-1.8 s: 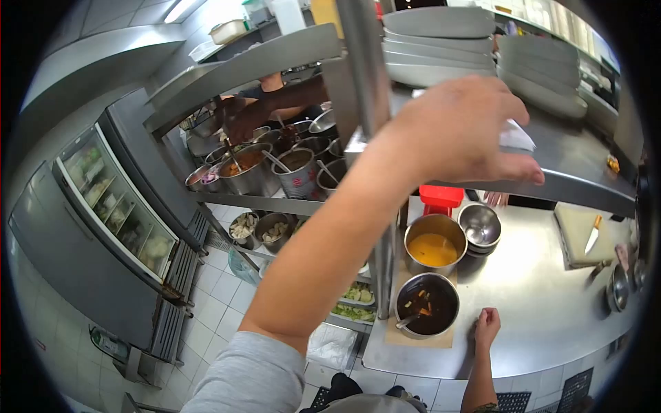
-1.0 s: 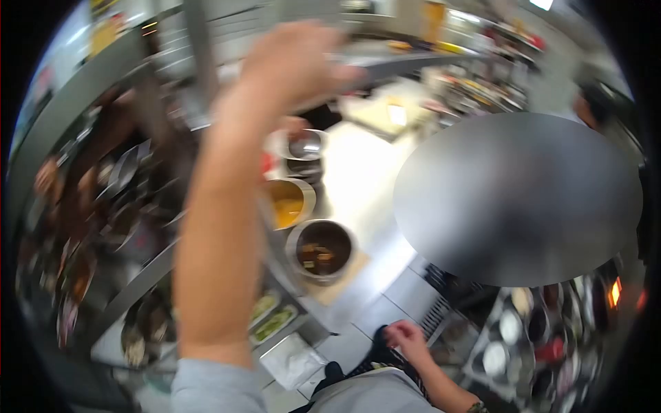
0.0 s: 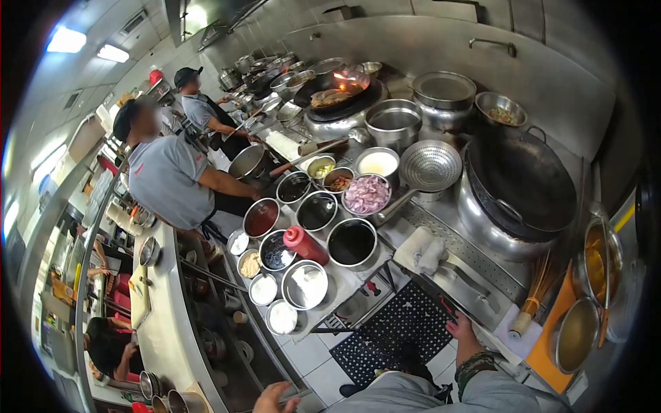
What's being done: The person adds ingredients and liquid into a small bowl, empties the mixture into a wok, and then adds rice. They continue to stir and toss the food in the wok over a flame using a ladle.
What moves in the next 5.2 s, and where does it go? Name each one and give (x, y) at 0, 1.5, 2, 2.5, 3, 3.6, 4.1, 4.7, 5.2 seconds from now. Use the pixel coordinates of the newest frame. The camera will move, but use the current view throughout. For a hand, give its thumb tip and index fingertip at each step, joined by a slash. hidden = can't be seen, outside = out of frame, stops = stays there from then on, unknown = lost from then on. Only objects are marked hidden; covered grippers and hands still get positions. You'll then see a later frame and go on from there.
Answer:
small steel bowl: hidden hidden hidden (157, 338) (157, 338) (157, 338) (157, 338) (163, 337) (176, 327)
small metal seasoning spoon: hidden hidden hidden hidden (248, 272) (248, 272) (257, 268) (242, 265) (230, 263)
left hand: (296, 401)/(289, 386) (307, 393)/(303, 381) (438, 360)/(442, 349) (379, 375)/(388, 363) outside/(276, 406) (247, 391)/(245, 380) (198, 364)/(200, 362) (167, 343)/(174, 344) (182, 340)/(182, 342)
right hand: (457, 311)/(456, 312) (443, 315)/(440, 319) (344, 371)/(346, 367) (321, 395)/(321, 390) (287, 377)/(288, 375) (276, 271)/(276, 261) (275, 270)/(275, 263) (265, 256)/(268, 254) (252, 252)/(254, 252)

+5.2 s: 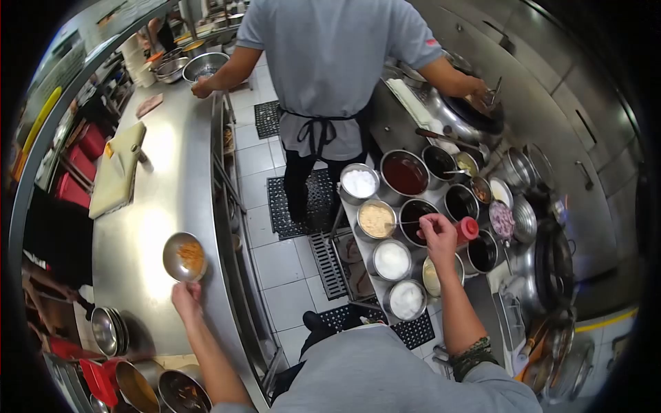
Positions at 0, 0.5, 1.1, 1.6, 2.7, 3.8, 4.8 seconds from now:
small steel bowl: (185, 257) (282, 281) (298, 276) (334, 264) (355, 278) (520, 259) (533, 224)
small metal seasoning spoon: (403, 223) (410, 215) (410, 220) (412, 241) (421, 263) hidden hidden
left hand: (186, 280)/(186, 283) (266, 302)/(263, 308) (279, 296)/(276, 300) (314, 280)/(311, 284) (333, 291)/(329, 297) (514, 265)/(514, 267) (560, 298)/(565, 287)
right hand: (424, 219)/(423, 219) (430, 215)/(431, 212) (432, 220)/(431, 218) (429, 247)/(428, 243) (455, 271)/(453, 269) (544, 337)/(543, 334) (562, 354)/(561, 354)

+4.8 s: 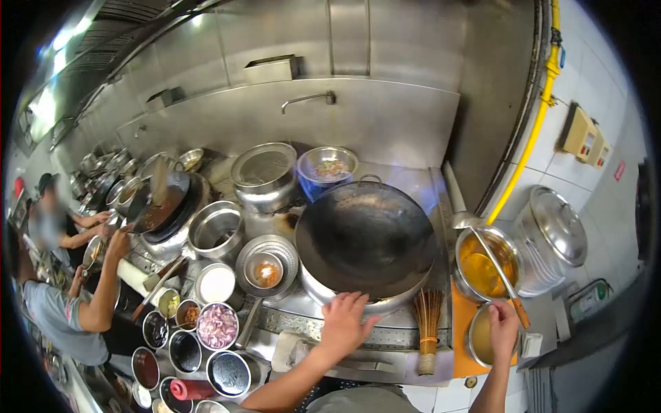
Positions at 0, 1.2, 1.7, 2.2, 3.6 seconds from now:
long steel ladle with wooden handle: (494, 260) (497, 254) (515, 295) (509, 298) (480, 268)
left hand: (374, 314)/(366, 296) (371, 302)/(362, 301) (371, 303)/(364, 301) (367, 303)/(361, 300) (326, 369)/(326, 357)
right hand: (494, 307)/(493, 305) (519, 296)/(522, 291) (504, 345)/(511, 326) (506, 341)/(505, 331) (497, 317)/(484, 298)

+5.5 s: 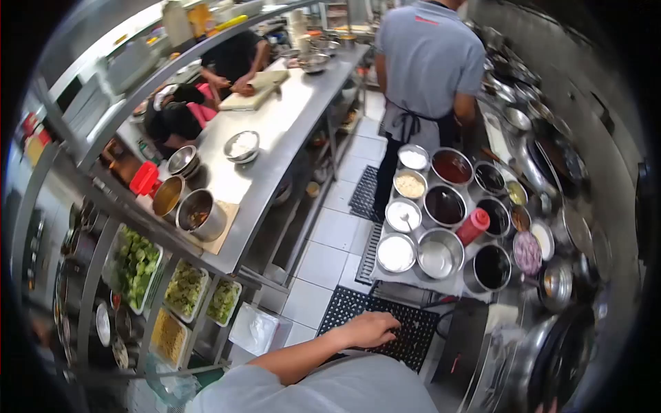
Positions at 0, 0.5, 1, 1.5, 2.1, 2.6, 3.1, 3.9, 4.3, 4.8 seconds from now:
small steel bowl: (554, 283) (554, 283) (554, 283) (545, 278) (554, 278) (281, 268) (237, 286) (227, 253) stops
long steel ladle with wooden handle: hidden hidden hidden hidden hidden (306, 198) (151, 182) (164, 157) (161, 156) (154, 152)
left hand: (386, 334)/(390, 322) (328, 318)/(331, 308) (478, 323)/(481, 315) (538, 274)/(533, 275) (537, 276)/(533, 277) (271, 283)/(266, 289) (233, 304)/(231, 311) (225, 272)/(226, 277) stops
right hand: (539, 396)/(552, 389) (499, 362)/(508, 353) outside unknown

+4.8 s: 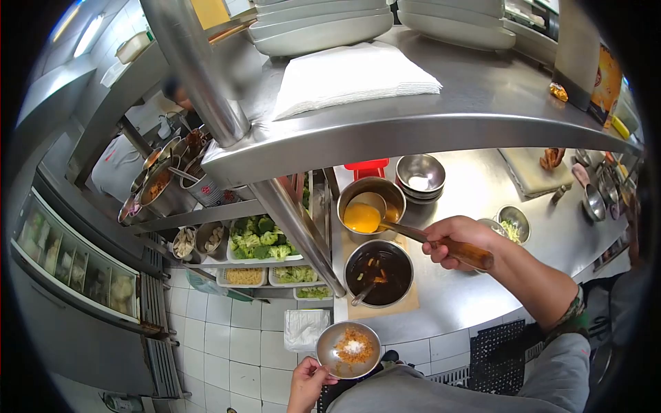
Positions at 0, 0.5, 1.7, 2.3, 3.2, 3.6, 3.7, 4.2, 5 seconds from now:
small steel bowl: (348, 350) (359, 323) (353, 330) (366, 292) (384, 248) (480, 407) outside hidden hidden
long steel ladle with wooden handle: (405, 230) (421, 230) (404, 236) (421, 242) (409, 345) outside hidden hidden hidden
left hand: (327, 367)/(322, 368) (336, 340)/(331, 344) (332, 347)/(328, 351) (344, 307)/(341, 310) (384, 246)/(381, 251) (471, 364)/(463, 365) outside unknown
right hand: (433, 238)/(433, 242) (461, 245)/(459, 244) (428, 241)/(427, 245) (448, 252)/(447, 257) (434, 403)/(434, 392) unknown

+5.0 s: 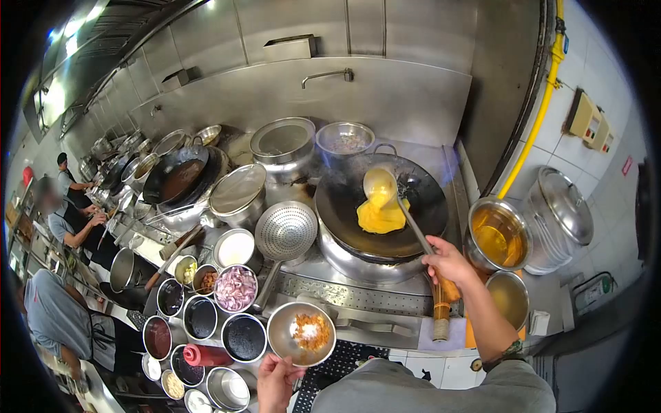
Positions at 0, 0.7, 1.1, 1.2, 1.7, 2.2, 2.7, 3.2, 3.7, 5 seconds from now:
small steel bowl: (301, 333) (299, 327) (307, 271) (316, 247) (358, 190) (375, 188) (345, 188) (151, 376) outside hidden
long steel ladle with wooden handle: (415, 229) (409, 227) (416, 230) (425, 237) (447, 229) (450, 226) (436, 228) hidden hidden hidden
left hand: (285, 358)/(282, 361) (281, 353)/(277, 356) (296, 298)/(293, 305) (305, 271)/(302, 278) (348, 205)/(345, 209) (365, 192)/(363, 188) (335, 208)/(334, 205) (165, 407)/(169, 409) outside unknown
right hand: (429, 263)/(427, 241) (421, 264)/(420, 243) (434, 268)/(433, 245) (444, 274)/(440, 252) (478, 279)/(470, 252) (483, 280)/(474, 254) (468, 275)/(459, 249) (358, 326)/(344, 305) outside outside

